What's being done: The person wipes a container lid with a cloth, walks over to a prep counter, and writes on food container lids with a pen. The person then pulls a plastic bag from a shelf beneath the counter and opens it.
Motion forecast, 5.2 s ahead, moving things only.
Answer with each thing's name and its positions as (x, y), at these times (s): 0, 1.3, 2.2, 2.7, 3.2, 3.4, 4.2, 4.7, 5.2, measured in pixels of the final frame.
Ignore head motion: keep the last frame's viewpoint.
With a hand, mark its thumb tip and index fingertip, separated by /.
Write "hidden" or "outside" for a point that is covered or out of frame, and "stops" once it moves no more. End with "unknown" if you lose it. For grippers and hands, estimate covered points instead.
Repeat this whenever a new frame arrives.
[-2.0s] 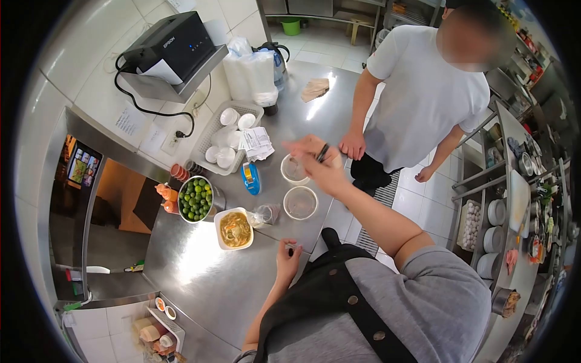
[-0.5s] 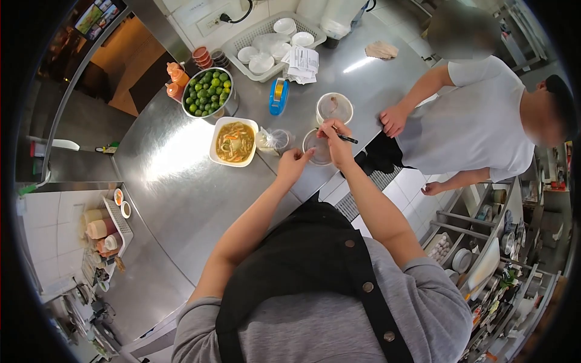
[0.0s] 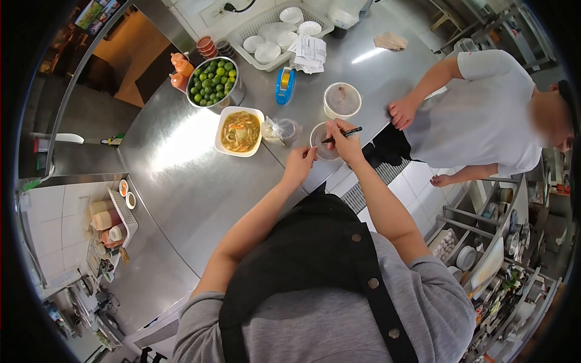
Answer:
black and blue marker pen: (343, 134) (345, 135) (345, 133) (347, 133) (345, 135) (345, 134) (350, 133) (350, 134) (356, 132)
right hand: (327, 123)/(331, 137) (329, 128)/(339, 136) (331, 125)/(341, 133) (333, 125)/(342, 133) (333, 125)/(342, 133) (334, 124)/(344, 133) (339, 121)/(346, 131) stops

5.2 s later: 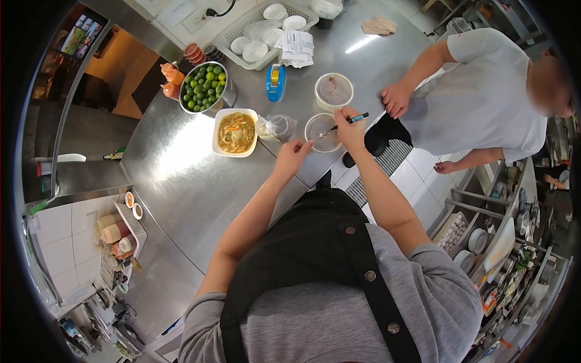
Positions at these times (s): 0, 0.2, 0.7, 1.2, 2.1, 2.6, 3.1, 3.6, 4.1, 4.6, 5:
black and blue marker pen: (350, 122) (364, 116) (346, 122) (331, 143) (294, 86) hidden hidden hidden hidden hidden hidden
left hand: (310, 142)/(305, 152) (300, 152)/(296, 157) (298, 157)/(294, 127) (306, 157)/(303, 127) (243, 100)/(258, 89) (257, 182)/(257, 178) (282, 168)/(282, 163) (301, 201)/(300, 193) (281, 212)/(270, 196) (298, 209)/(295, 181) (293, 203)/(295, 179)
right hand: (335, 110)/(343, 122) (348, 102)/(354, 116) (350, 123)/(345, 116) (337, 143)/(334, 140) (289, 98)/(285, 94) outside (340, 34)/(346, 24) (376, 146)/(384, 140) (337, 235)/(338, 228) (340, 227)/(344, 226) (328, 168)/(330, 170)

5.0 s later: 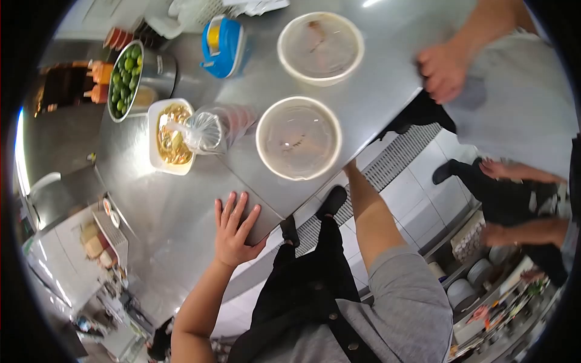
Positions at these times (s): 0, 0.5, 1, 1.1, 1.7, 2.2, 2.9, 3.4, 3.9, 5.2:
left hand: (263, 235)/(259, 206) (262, 236)/(257, 206) (261, 245)/(254, 218) (262, 247)/(253, 220) unknown
right hand: (336, 152)/(340, 153) (338, 180)/(342, 181) (354, 214)/(355, 213) (347, 215)/(348, 214) (346, 244)/(344, 245) (339, 256)/(345, 253) (352, 277)/(358, 264) (343, 286)/(345, 281) (341, 264)/(343, 260) (344, 266)/(345, 263)

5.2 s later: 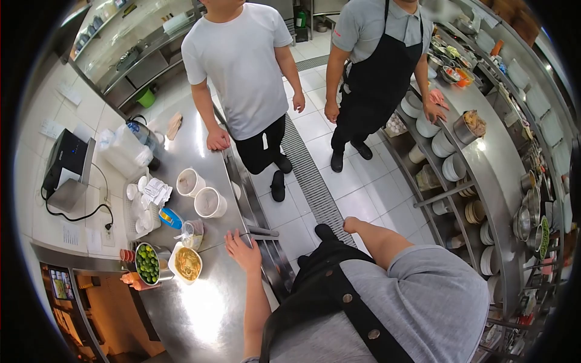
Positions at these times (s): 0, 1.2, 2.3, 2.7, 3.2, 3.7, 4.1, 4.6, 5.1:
left hand: (252, 240)/(236, 230) (315, 281)/(316, 286) (313, 292)/(308, 295) (296, 295)/(291, 294) (266, 306)/(257, 308) (263, 274)/(241, 282) (269, 279)/(243, 280) stops
right hand: (345, 230)/(346, 229) (399, 230)/(401, 229) (404, 221)/(403, 220) (395, 213)/(394, 213) (412, 220)/(410, 221) (421, 232)/(421, 235) (417, 234)/(417, 234) (438, 155)/(423, 165) (568, 230)/(541, 293)

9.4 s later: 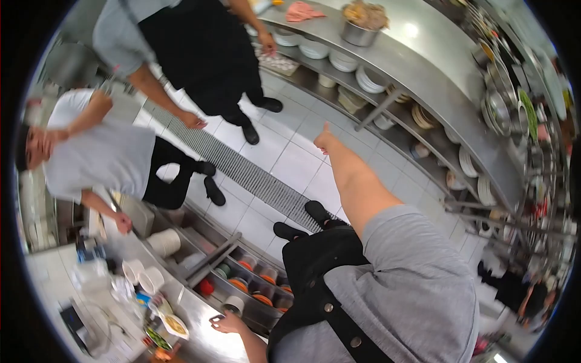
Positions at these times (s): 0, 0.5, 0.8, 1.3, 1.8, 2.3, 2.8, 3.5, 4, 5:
left hand: (223, 312)/(209, 320) (210, 300)/(198, 305) (205, 284)/(195, 287) (216, 316)/(208, 321) (241, 295)/(223, 304) (296, 290)/(292, 290) (253, 255)/(254, 257) (297, 291)/(296, 289) (194, 300)/(189, 301) (191, 294)/(171, 289)
right hand: (319, 144)/(328, 122) (413, 201)/(423, 191) (457, 231)/(454, 233) (344, 200)/(345, 198) (288, 180)/(287, 175) (349, 165)/(353, 166) (330, 191)/(326, 188) (340, 179)/(342, 180) (299, 160)/(301, 161) (305, 212)/(309, 210)

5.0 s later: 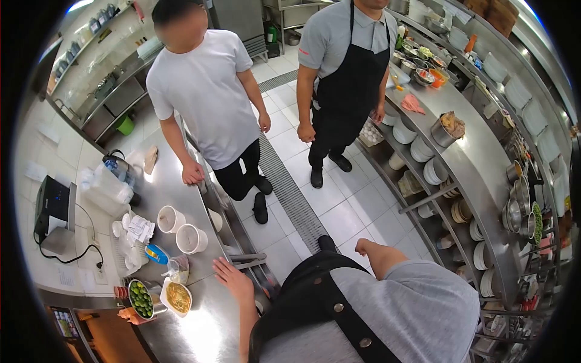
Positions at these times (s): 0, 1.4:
right hand: (357, 253)/(359, 253) (347, 247)/(345, 246)

